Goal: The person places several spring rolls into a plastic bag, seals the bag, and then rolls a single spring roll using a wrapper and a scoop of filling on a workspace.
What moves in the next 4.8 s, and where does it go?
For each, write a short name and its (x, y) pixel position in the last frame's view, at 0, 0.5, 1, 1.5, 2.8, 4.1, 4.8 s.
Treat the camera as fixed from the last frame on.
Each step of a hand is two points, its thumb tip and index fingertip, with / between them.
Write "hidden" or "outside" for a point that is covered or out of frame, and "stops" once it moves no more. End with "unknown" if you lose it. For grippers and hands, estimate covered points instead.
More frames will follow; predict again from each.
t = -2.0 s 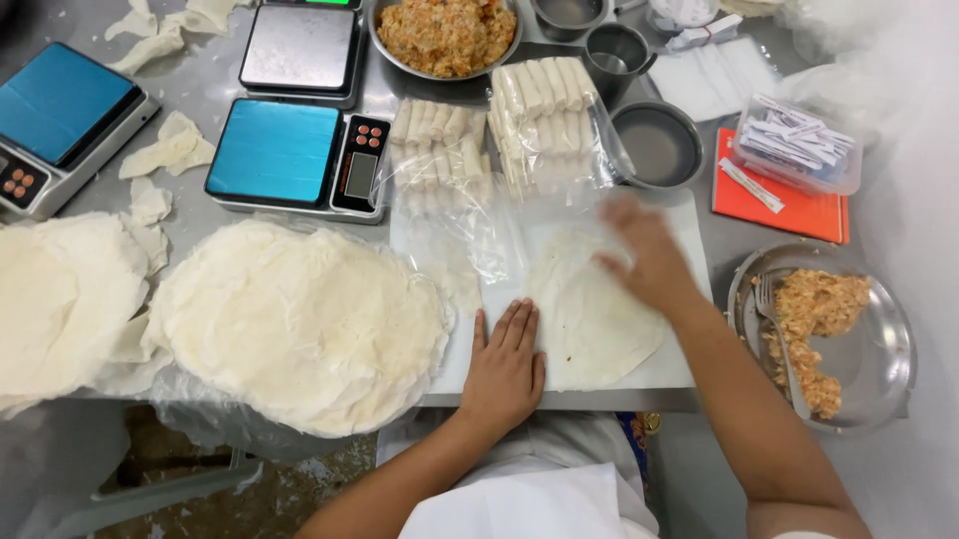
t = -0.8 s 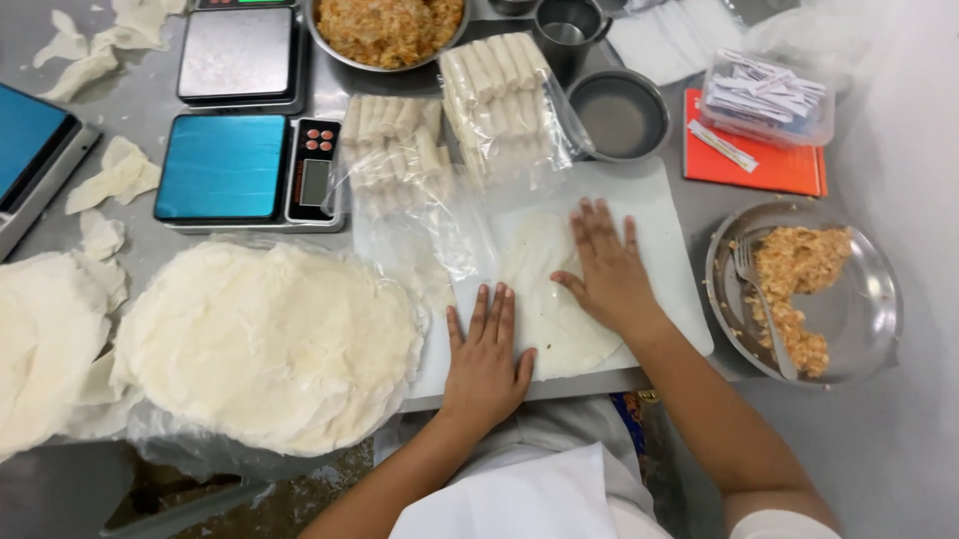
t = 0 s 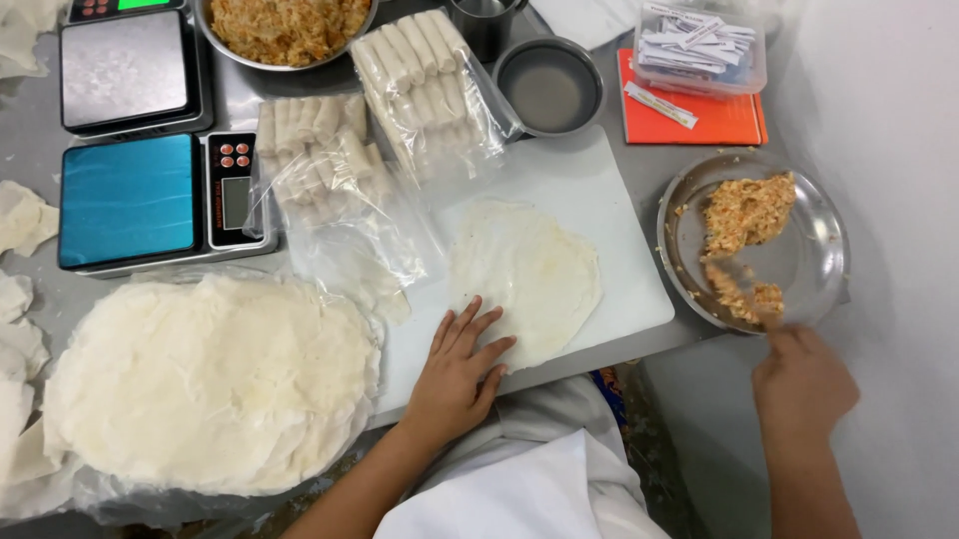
thin wrapper rolled into a spring roll: (524, 280) (524, 280) (524, 280) (524, 280) (517, 261) (499, 255) (518, 251)
metal fork: (757, 307) (757, 324) (710, 349) (681, 325) (719, 297) stops
scoop of orange filling: hidden (714, 290) (661, 312) (525, 310) hidden hidden hidden
left hand: (502, 365)/(514, 343) (495, 364)/(509, 345) (493, 364)/(508, 345) (501, 361)/(500, 359) (510, 306)/(533, 283) (472, 300)/(480, 274) (498, 296)/(521, 270)
right hand: (795, 354)/(773, 315) (796, 352)/(769, 328) (720, 353)/(709, 339) (671, 342)/(675, 330) (542, 300)/(544, 284) (531, 296)/(510, 274) (538, 279)/(532, 270)

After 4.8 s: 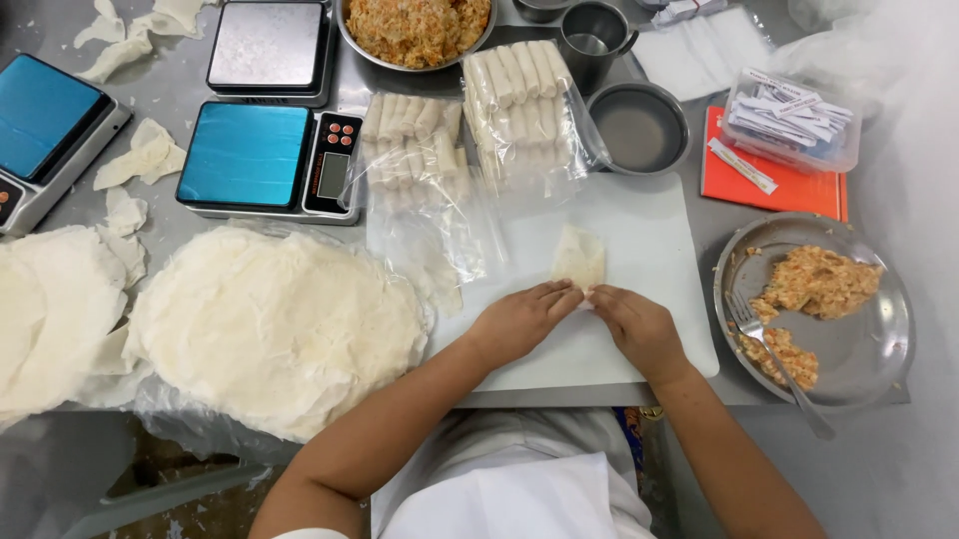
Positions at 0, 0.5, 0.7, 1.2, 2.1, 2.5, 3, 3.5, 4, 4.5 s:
thin wrapper rolled into a spring roll: (580, 273) (578, 268) (583, 265) (582, 257) (581, 302) (581, 303) (602, 256) (631, 229) stops
left hand: (548, 312)/(576, 291) (556, 292)/(585, 263) (555, 282)/(572, 269) (562, 265)/(571, 245) (558, 308)/(569, 290) (561, 307)/(573, 281) (462, 356)/(465, 319) (387, 358)/(389, 347) (368, 328)/(367, 321) (377, 346)/(392, 343)
right hand: (591, 304)/(588, 294) (587, 292)/(590, 274) (593, 278)/(589, 270) (587, 271)/(595, 247) (591, 310)/(589, 292) (587, 315)/(589, 289) (616, 252)/(614, 256) (471, 323)/(469, 316) (377, 333)/(383, 306) (422, 324)/(425, 325)

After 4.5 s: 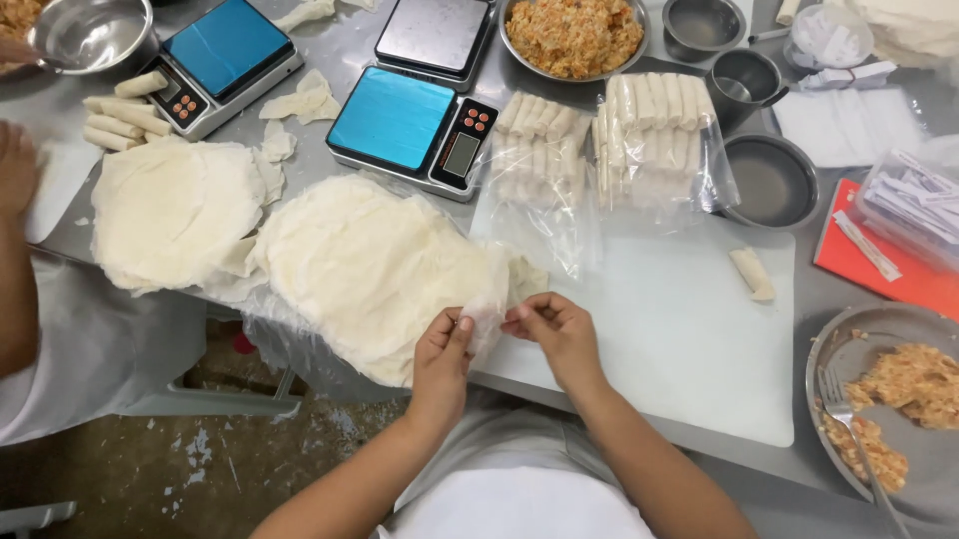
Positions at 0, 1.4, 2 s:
thin pale wrapper sheet: (397, 281) (418, 297) (266, 254)
left hand: (471, 316)/(484, 318) (384, 285)/(383, 249) (69, 250)/(61, 230)
right hand: (515, 309)/(515, 311) (500, 308)/(516, 312) (526, 273)/(508, 252)

